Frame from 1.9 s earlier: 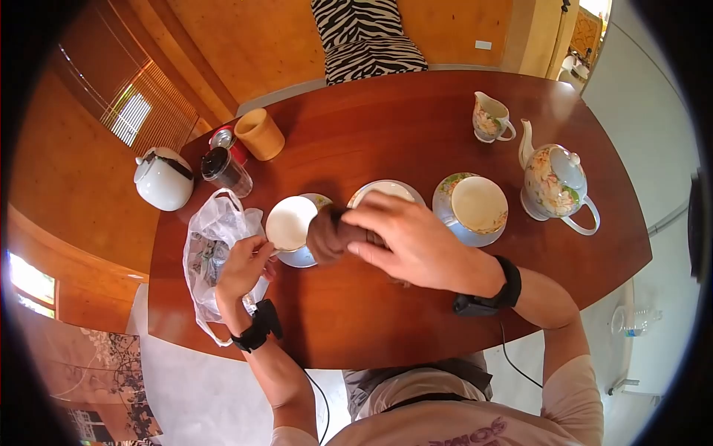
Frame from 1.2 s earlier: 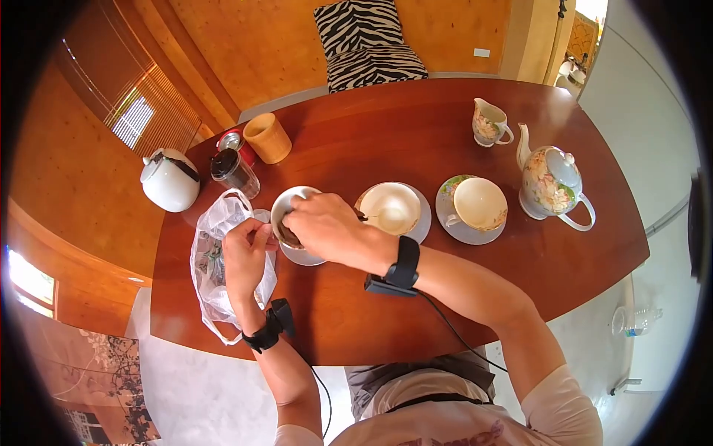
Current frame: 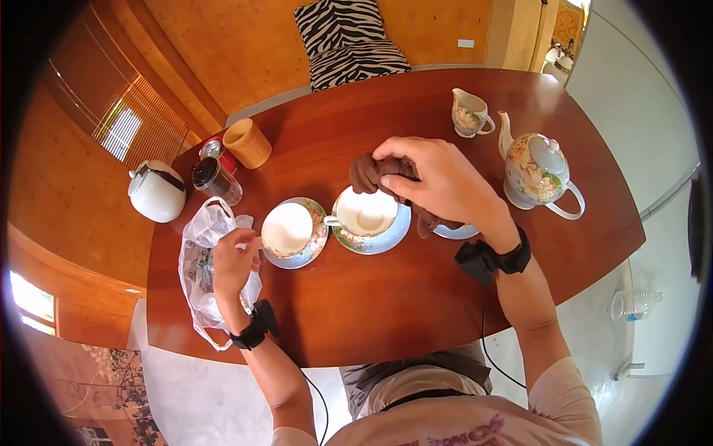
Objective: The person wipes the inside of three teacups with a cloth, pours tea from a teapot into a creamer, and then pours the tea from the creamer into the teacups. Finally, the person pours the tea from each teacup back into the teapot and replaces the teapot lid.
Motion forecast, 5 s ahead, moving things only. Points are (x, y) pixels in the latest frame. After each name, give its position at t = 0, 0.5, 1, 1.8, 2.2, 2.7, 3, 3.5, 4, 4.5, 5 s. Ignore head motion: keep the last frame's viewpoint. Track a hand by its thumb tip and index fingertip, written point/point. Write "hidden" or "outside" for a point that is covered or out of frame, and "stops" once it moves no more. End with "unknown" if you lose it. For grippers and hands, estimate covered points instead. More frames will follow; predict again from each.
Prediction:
brown cloth: (377, 174) (357, 213) (358, 220) (389, 234) (409, 200) (417, 202) (444, 183) (482, 184) (487, 184) (449, 199) (456, 193)
left hand: (255, 237)/(256, 239) (330, 230)/(333, 211) (339, 227)/(337, 225) (337, 231)/(338, 226) (340, 229)/(340, 222) (343, 226)/(341, 223) (342, 224)/(339, 224) (334, 227)/(333, 224) (356, 231)/(354, 215) (442, 215)/(432, 216) (444, 204)/(437, 213)
right hand: (392, 177)/(385, 159) (372, 207)/(370, 202) (369, 213)/(371, 211) (381, 225)/(384, 221) (381, 212)/(377, 206) (390, 180)/(386, 182) (431, 159)/(422, 158) (481, 170)/(472, 163) (493, 179)/(494, 171) (459, 195)/(461, 190) (466, 192)/(469, 187)

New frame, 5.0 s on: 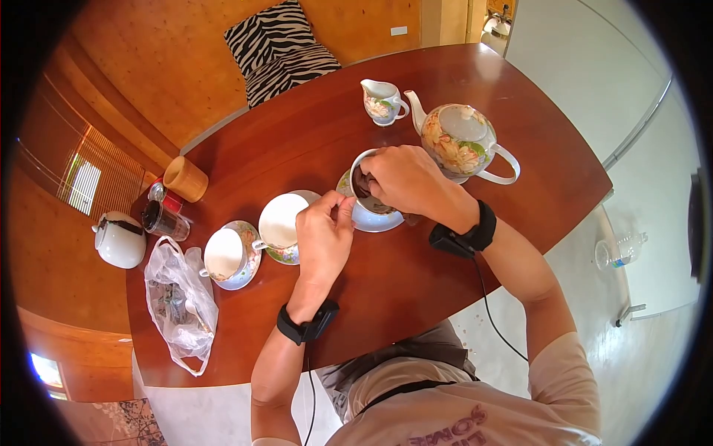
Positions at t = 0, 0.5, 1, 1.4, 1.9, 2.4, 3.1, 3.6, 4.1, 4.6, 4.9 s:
brown cloth: (368, 186) (370, 180) (422, 215) (445, 241) (463, 249) (496, 239) (508, 207) (522, 222) stops
left hand: (352, 200)/(349, 211) (346, 203)/(339, 211) (339, 203)/(343, 215) (348, 202)/(354, 217) (345, 204)/(349, 216) (349, 203)/(351, 219) (358, 230)/(334, 213) (350, 230)/(338, 212) (351, 221)/(341, 205) (325, 281)/(323, 272) (329, 303)/(325, 301)
right hand: (377, 183)/(381, 177) (377, 186)/(377, 177) (417, 208)/(414, 204) (443, 239)/(439, 228) (465, 247)/(462, 234) (498, 233)/(500, 219) (513, 220)/(519, 203) (403, 195)/(401, 186) (395, 192)/(391, 177) (427, 211)/(427, 202) (427, 213)/(424, 217)

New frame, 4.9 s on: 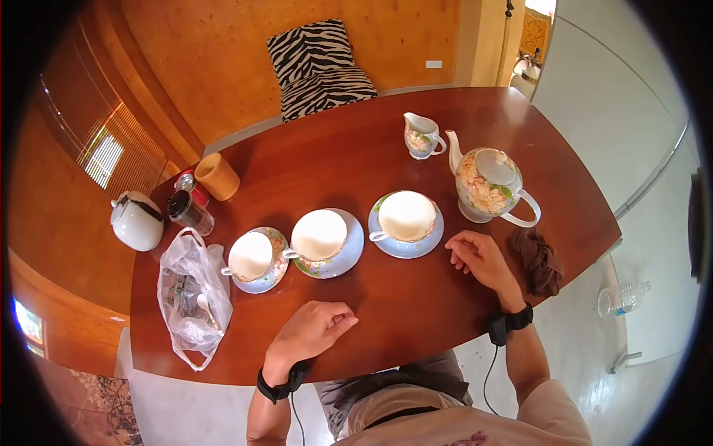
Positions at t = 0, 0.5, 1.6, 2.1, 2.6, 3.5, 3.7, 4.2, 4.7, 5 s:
left hand: (353, 319)/(348, 316) (358, 310)/(354, 318) (356, 308)/(355, 313) (314, 290)/(318, 296) (311, 282)/(308, 297) (316, 277)/(321, 295) (315, 274)/(325, 289) (314, 269)/(328, 281) (275, 281)/(296, 286) (258, 288)/(282, 289)
right hand: (454, 246)/(450, 250) (458, 246)/(452, 251) (538, 199)/(532, 227) (505, 235)/(506, 232) (385, 215)/(378, 194) (385, 287)/(393, 303) (394, 265)/(391, 288) (405, 247)/(392, 267) stops

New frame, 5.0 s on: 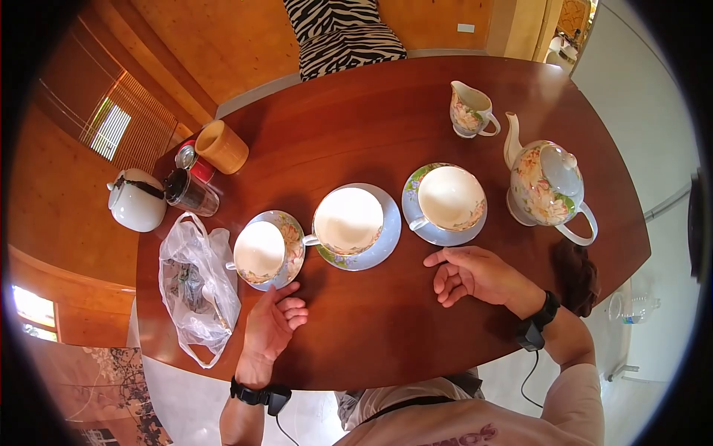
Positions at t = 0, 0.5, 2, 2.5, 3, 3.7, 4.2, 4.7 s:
floral teacup: (261, 251) (264, 229) stops
floral teacup: (349, 222) (349, 222) (349, 222) (346, 207) stops
blue floral saucer: (271, 251) (272, 232) stops
left hand: (268, 284)/(296, 285) (275, 263)/(297, 268) (325, 252)/(340, 259) (312, 233)/(304, 220) (317, 234)/(317, 233) (320, 230)/(317, 231) (321, 276)/(316, 284) (346, 304)/(337, 306)
right hand: (448, 251)/(430, 266) (458, 242)/(437, 261) (452, 244)/(430, 256) (440, 267)/(423, 277) (438, 274)/(421, 279) (438, 276)/(421, 281) (498, 246)/(485, 241) (595, 206)/(577, 230)

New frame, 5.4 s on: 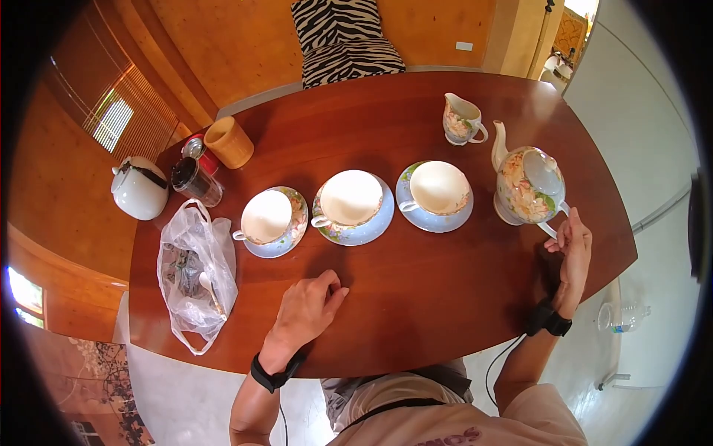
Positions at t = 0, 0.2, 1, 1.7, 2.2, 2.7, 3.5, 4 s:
floral teapot: (529, 187) (536, 193) (336, 288) (296, 284) (299, 285) (291, 290) stops
teapot lid with knob: (543, 171) (551, 179) (329, 278) (289, 276) (289, 276) (301, 275) (428, 302) hidden
left hand: (343, 291)/(334, 290) (342, 290)/(333, 289) (171, 265)/(188, 277) (250, 282)/(236, 272) (291, 284)/(279, 261) (303, 290)/(287, 263) (434, 327)/(431, 310) (417, 316)/(419, 300)
right hand: (578, 208)/(565, 239) (585, 217)/(571, 247) (422, 270)/(422, 300) (355, 275)/(378, 306) (354, 282)/(376, 310) (369, 291)/(382, 249) (448, 263)/(443, 253) (369, 305)/(375, 293)

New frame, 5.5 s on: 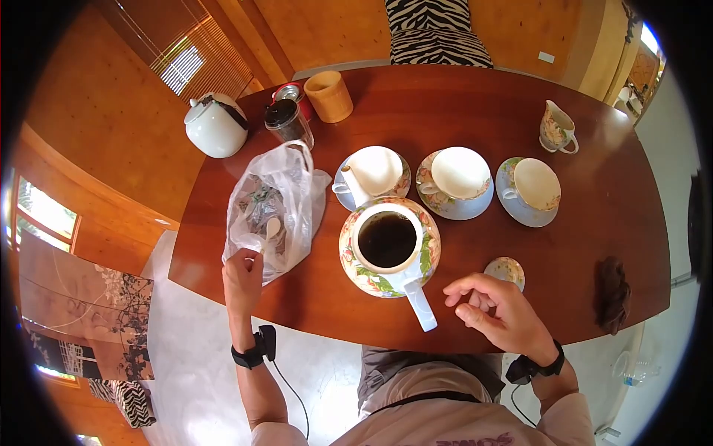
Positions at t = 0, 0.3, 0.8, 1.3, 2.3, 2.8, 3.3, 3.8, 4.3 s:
teapot lid with knob: (505, 274) (505, 274) (505, 274) (505, 274) (505, 274) (505, 274) (505, 279) (510, 254) (385, 230)
small white spoon: (269, 235) (266, 235) (265, 223) (366, 245) (285, 235) stops
left hand: (257, 254)/(255, 259) (262, 259)/(261, 265) (244, 250)/(253, 254) (326, 281)/(324, 274) (280, 250)/(277, 259) (331, 271)/(341, 294) (349, 273)/(356, 288) (348, 273)/(358, 285) (347, 273)/(352, 290)
right hand: (457, 311)/(451, 294) (466, 304)/(459, 288) (477, 300)/(470, 287) (488, 296)/(480, 282) (494, 297)/(486, 283) (531, 278)/(537, 264) (506, 286)/(512, 270) (516, 264)/(523, 243) (387, 234)/(387, 209)

